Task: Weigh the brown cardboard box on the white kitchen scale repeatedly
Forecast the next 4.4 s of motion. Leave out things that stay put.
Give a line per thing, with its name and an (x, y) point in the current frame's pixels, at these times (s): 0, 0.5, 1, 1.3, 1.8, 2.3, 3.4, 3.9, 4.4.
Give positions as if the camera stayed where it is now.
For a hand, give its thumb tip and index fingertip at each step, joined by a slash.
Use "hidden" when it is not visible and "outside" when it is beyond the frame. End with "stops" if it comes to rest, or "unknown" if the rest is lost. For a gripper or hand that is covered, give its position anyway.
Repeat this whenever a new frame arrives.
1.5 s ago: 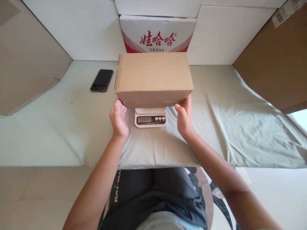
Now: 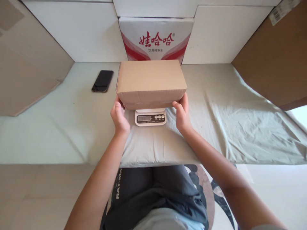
small brown cardboard box: (152, 84) (152, 84) (152, 85) (153, 80) (153, 75) (150, 67) (152, 69) (150, 69) (148, 69)
left hand: (116, 101)/(125, 93) (119, 101)/(127, 96) (120, 101)/(127, 95) (122, 100)/(129, 96) (124, 91)/(128, 85) (131, 75)/(133, 75) unknown
right hand: (172, 102)/(174, 91) (170, 102)/(174, 89) (166, 103)/(173, 90) (168, 100)/(173, 88) (171, 94)/(173, 84) (161, 80)/(165, 71) (168, 95)/(177, 78) (165, 82)/(165, 74) (164, 84)/(166, 75)

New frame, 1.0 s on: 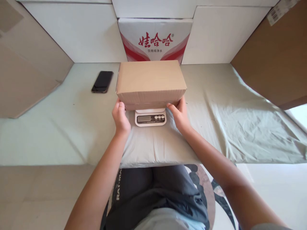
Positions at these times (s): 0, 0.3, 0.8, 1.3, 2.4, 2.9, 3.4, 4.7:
small brown cardboard box: (152, 85) (153, 81) (153, 76) (150, 67) (151, 69) (149, 70) (148, 70) (148, 66)
left hand: (120, 101)/(127, 96) (122, 100)/(129, 97) (124, 91)/(128, 85) (131, 76)/(133, 76) unknown
right hand: (166, 103)/(173, 90) (168, 100)/(173, 88) (170, 94)/(173, 85) (160, 81)/(165, 71) (167, 95)/(177, 79) (165, 82)/(165, 75) (163, 84)/(165, 76) (170, 88)/(175, 73)

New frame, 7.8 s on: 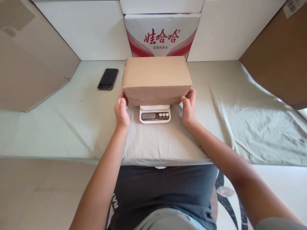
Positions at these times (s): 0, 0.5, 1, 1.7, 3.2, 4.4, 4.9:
small brown cardboard box: (157, 80) (156, 80) (157, 81) (156, 80) (156, 67) stops
left hand: (122, 98)/(127, 89) (121, 97)/(127, 89) (123, 97)/(130, 90) (125, 98)/(130, 90) (128, 74)/(132, 71) (127, 73)/(131, 71) (132, 72)/(136, 74)

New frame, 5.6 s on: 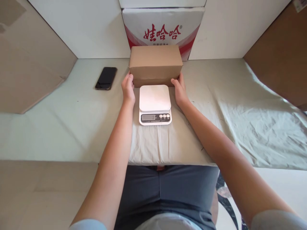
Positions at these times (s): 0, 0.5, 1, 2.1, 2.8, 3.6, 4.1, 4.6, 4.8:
small brown cardboard box: (155, 65) (155, 60) (163, 77) (158, 82) stops
left hand: (131, 73)/(134, 73) (129, 69)/(132, 68) (126, 103)/(133, 90) (122, 105)/(128, 92) (114, 99)/(120, 88) (117, 99)/(126, 90) stops
right hand: (171, 76)/(171, 68) (172, 76)/(175, 62) (185, 96)/(193, 73) (179, 105)/(183, 85) (200, 92)/(201, 83) (200, 91)/(197, 86) (194, 93)/(192, 87) (192, 93)/(188, 89) (191, 92)/(188, 90)

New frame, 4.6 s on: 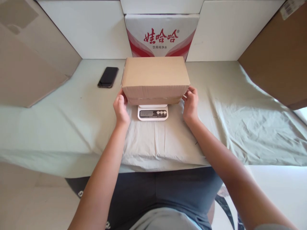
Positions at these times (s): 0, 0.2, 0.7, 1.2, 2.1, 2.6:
right hand: (187, 91)/(185, 88) (187, 91)/(184, 90) (186, 91)/(184, 90) (186, 91)/(184, 90) (186, 91)/(185, 90) (180, 96)/(177, 86)

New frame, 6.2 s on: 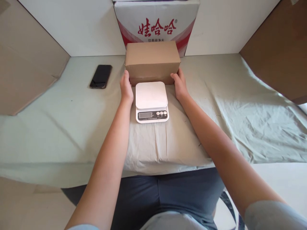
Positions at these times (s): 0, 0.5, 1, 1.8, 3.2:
small brown cardboard box: (153, 63) (153, 63) (152, 62) (152, 74) (151, 79)
right hand: (170, 71)/(169, 68) (170, 71)/(170, 66) (168, 76)/(167, 65) (174, 103)/(182, 75) (172, 105)/(179, 81)

